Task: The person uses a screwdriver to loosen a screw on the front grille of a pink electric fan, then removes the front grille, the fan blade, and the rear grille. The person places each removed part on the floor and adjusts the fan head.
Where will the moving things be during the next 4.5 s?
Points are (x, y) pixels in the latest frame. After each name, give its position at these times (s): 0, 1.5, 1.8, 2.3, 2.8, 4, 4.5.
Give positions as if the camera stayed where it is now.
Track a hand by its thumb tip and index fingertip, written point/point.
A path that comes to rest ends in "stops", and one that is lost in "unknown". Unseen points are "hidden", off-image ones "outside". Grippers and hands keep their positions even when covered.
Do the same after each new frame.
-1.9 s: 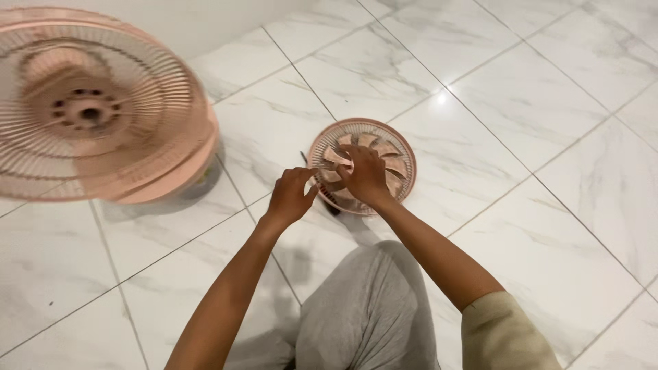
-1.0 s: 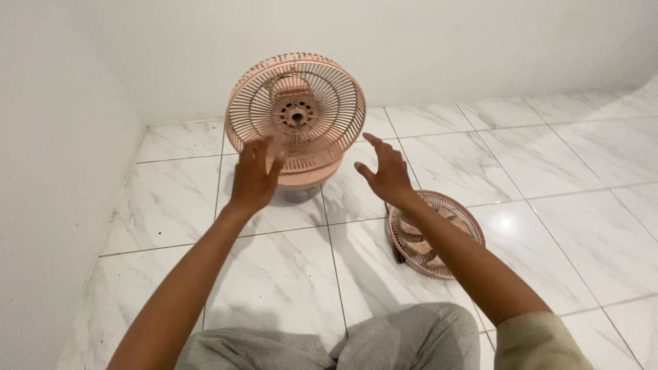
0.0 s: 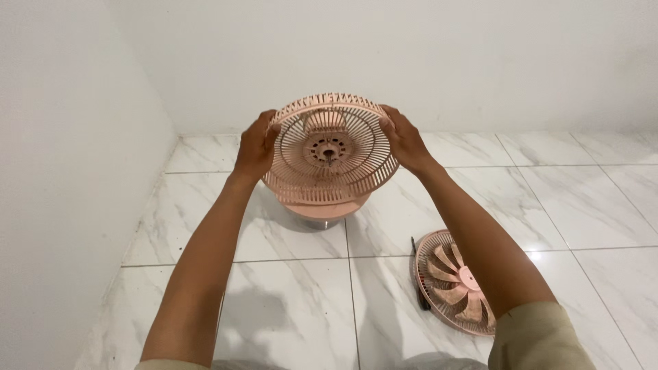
pink electric fan with rear grille: (328, 156) (326, 165) (329, 164) (331, 162) (334, 152) (340, 142) (335, 133)
left hand: (278, 121)/(279, 113) (285, 133)/(278, 130) (304, 141)/(288, 136) (323, 147)/(302, 139) (345, 168)/(339, 149) (322, 147)/(297, 131) (325, 151)/(305, 134)
right hand: (383, 115)/(379, 107) (359, 138)/(365, 113) (365, 129)/(377, 105) (340, 149)/(350, 118) (344, 130)/(380, 95) (375, 110)/(379, 66) (320, 148)/(332, 122)

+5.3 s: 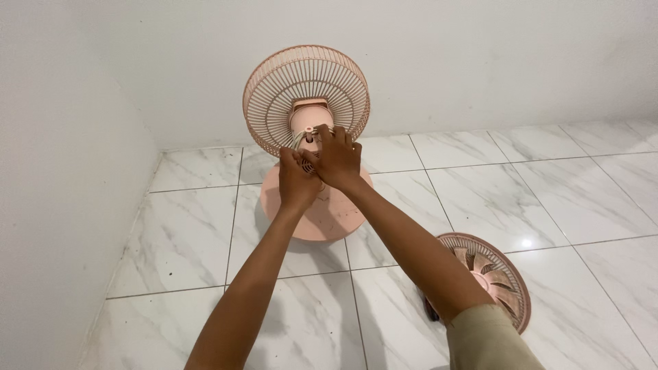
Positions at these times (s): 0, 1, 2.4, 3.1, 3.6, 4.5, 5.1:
pink electric fan with rear grille: (311, 134) (301, 142) (301, 169) (317, 176) (326, 176) (328, 180) (332, 165)
left hand: (320, 169)/(299, 156) (249, 116)/(219, 105) (316, 164)/(314, 168) (267, 142)/(246, 116) (282, 148)/(279, 135) (314, 163)/(293, 145) (340, 159)/(334, 151)
right hand: (303, 154)/(320, 131) (321, 157)/(329, 131) (326, 181)/(326, 141) (391, 157)/(381, 134) (403, 143)/(399, 122) (336, 192)/(337, 147) (344, 165)/(368, 126)

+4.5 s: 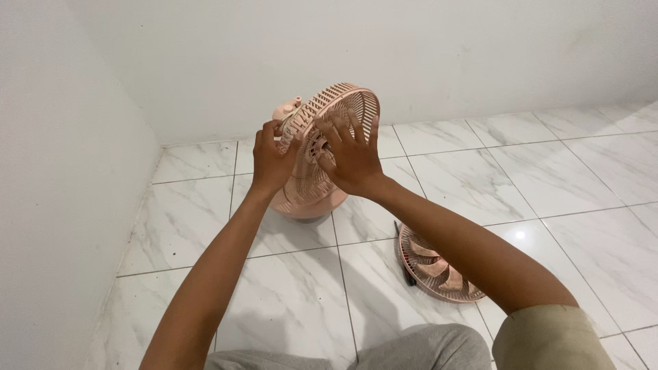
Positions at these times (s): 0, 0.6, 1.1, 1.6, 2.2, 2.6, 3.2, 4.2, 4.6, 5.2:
pink electric fan with rear grille: (313, 150) (316, 139) (318, 135) (318, 129) (310, 125) (311, 120) (300, 121) (291, 127) (288, 133) (288, 144)
left hand: (300, 136)/(282, 122) (322, 132)/(318, 127) (305, 127)/(286, 106) (301, 143)/(275, 110) (314, 138)/(282, 126) (305, 135)/(287, 131) (298, 134)/(294, 135) (250, 113)/(217, 95) (245, 127)/(217, 114) (270, 149)/(252, 148)
right hand: (320, 160)/(318, 120) (327, 139)/(346, 105) (332, 132)/(356, 86) (354, 117)/(363, 68) (327, 137)/(330, 104) (303, 134)/(311, 120) (298, 128)/(316, 126) (304, 141)/(314, 113) (308, 143)/(314, 113) (289, 166)/(294, 118)

